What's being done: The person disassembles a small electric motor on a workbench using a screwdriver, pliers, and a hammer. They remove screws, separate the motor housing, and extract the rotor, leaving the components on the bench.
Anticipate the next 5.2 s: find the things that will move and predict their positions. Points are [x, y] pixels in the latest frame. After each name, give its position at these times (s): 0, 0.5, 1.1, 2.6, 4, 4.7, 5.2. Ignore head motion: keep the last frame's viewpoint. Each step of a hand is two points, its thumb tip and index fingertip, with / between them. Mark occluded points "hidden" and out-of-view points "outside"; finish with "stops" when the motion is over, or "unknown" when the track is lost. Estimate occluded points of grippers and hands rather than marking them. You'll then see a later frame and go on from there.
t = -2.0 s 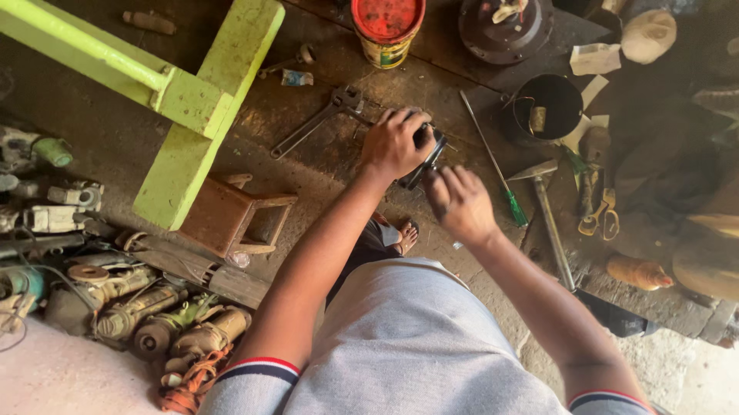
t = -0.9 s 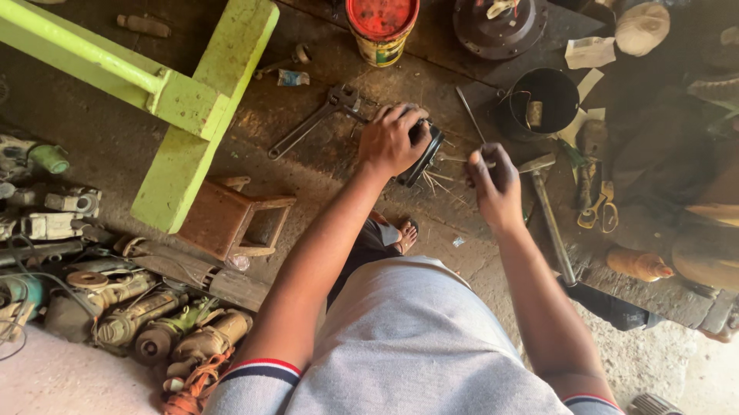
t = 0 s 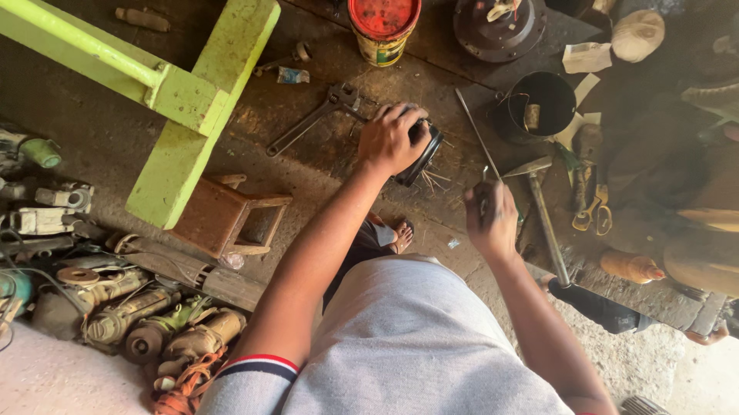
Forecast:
black finned electric motor: [415, 153] [413, 152] [401, 145] [415, 155] stops
small silver spanner: [484, 184] [468, 159] [467, 152] stops
left hand: [425, 125]/[420, 115] [422, 121]/[418, 109] [358, 119]/[365, 107] [440, 116]/[435, 112] [434, 112]/[427, 116] stops
right hand: [469, 195]/[475, 195] [472, 171]/[467, 153] [439, 208]/[448, 154] [434, 160]/[436, 156] [451, 160]/[441, 155] [453, 161]/[442, 148] [453, 163]/[446, 149]

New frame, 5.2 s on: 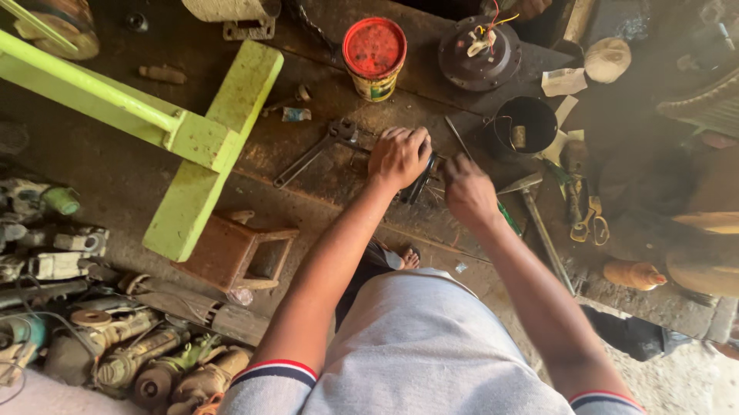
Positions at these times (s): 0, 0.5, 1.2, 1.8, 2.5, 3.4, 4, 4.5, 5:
right hand: [450, 184]/[442, 172] [444, 194]/[436, 181] [433, 189]/[437, 184] [441, 196]/[444, 189] [447, 197]/[446, 191] [442, 186]/[448, 176] [443, 189]/[446, 186] stops

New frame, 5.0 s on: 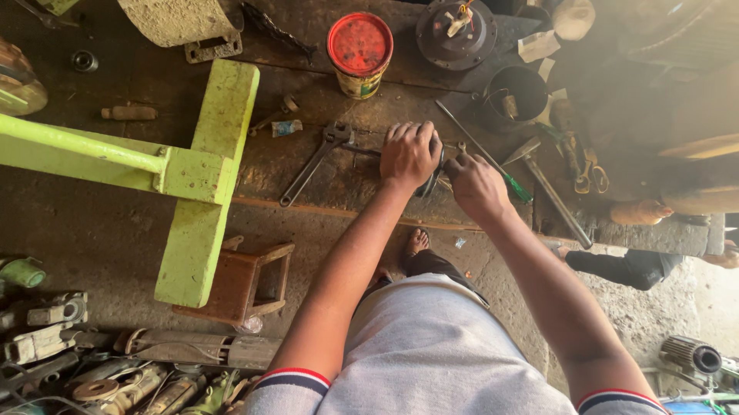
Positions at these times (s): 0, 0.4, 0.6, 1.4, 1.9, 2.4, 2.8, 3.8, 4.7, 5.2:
small silver spanner: [463, 150] [463, 150] [463, 150] [463, 150] [460, 165] [482, 163] [475, 152] [454, 190] [470, 150] [463, 153]
left hand: [434, 131]/[428, 136] [435, 133]/[429, 135] [434, 134]/[429, 136] [433, 133]/[427, 136] [446, 142]/[439, 134] [440, 178]/[438, 167] [443, 177]/[439, 165] [447, 175]/[440, 162] [443, 176]/[442, 161] [440, 181]/[440, 163]
right hand: [451, 175]/[449, 169] [446, 172]/[449, 166] [448, 163]/[447, 182] [444, 174]/[446, 171] [455, 165]/[472, 150] [475, 171]/[468, 159] [475, 146]/[469, 153] [449, 191]/[455, 185] [474, 138]/[469, 146] [463, 148]/[459, 153]

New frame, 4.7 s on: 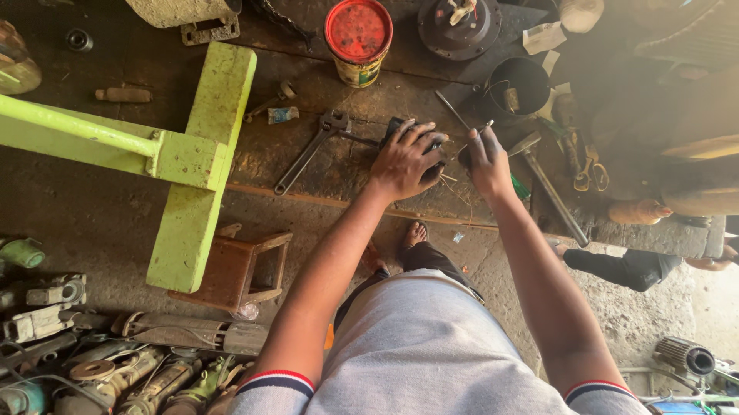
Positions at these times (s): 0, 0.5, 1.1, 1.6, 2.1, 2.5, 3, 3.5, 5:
small silver spanner: [469, 143] [461, 146] [454, 175] [457, 166] [465, 175] [455, 158] [480, 139] [461, 148] [460, 149]
right hand: [473, 131]/[468, 139] [462, 141]/[458, 146] [451, 176]/[454, 165] [456, 165]/[460, 154] [466, 167]/[463, 164] [457, 165]/[450, 153] [490, 127]/[483, 133] [467, 129]/[463, 137] [460, 153]/[459, 146]

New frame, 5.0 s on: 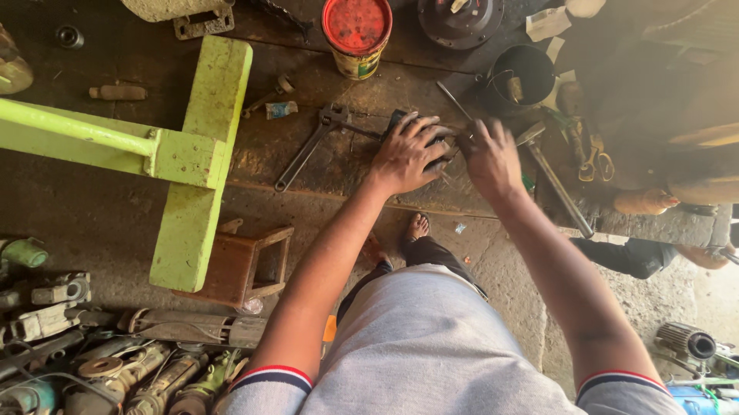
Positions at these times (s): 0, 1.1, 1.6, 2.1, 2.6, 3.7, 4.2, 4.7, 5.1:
black finned electric motor: [413, 143] [413, 144] [410, 140] [404, 144] [398, 142] [407, 146] [403, 146] [409, 151] [410, 151]
small silver spanner: [462, 141] hidden [504, 161] [476, 163] [481, 161] [524, 136] stops
left hand: [445, 167]/[444, 150] [443, 166]/[443, 154] [446, 166]/[445, 164] [442, 154]/[449, 146] [438, 152]/[442, 150] [417, 139]/[401, 112] [405, 140]/[392, 113] [415, 120]/[409, 103] [416, 121]/[410, 105]
right hand: [462, 145]/[461, 138] [471, 160]/[476, 147] [501, 179]/[507, 180] [463, 167]/[462, 149] [457, 160]/[457, 141] [443, 162]/[448, 157] [502, 107]/[503, 97] [426, 162]/[430, 155] [518, 84]/[519, 77]

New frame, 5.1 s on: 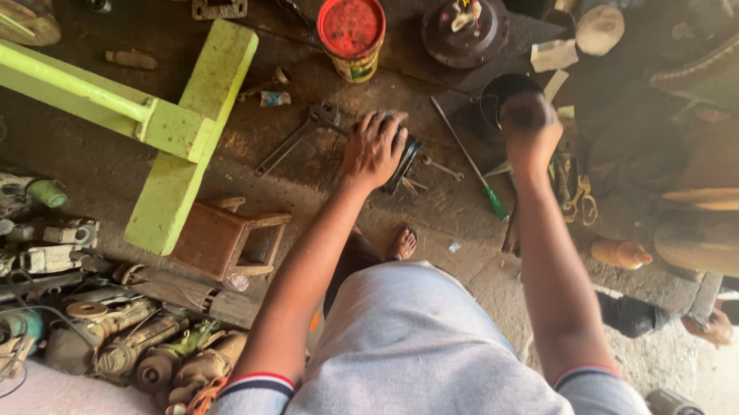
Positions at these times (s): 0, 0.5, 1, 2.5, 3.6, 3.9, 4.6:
black finned electric motor: [394, 160] [386, 156] [383, 157] [385, 159] [392, 142] [395, 140] [404, 142]
small silver spanner: [443, 168] [443, 168] [443, 168] [443, 168] [434, 193] [399, 143] [346, 111]
left hand: [403, 131]/[402, 115] [383, 127]/[365, 109] [368, 140]/[363, 119] [375, 129]/[368, 107] [412, 166]/[411, 110] [418, 157]/[413, 105] [422, 167]/[426, 114]
right hand: [513, 112]/[514, 105] [434, 165]/[430, 155] [412, 174]/[412, 164] [440, 168]/[446, 174] [453, 185]/[451, 173] [455, 159]/[455, 153] [443, 128]/[446, 126]

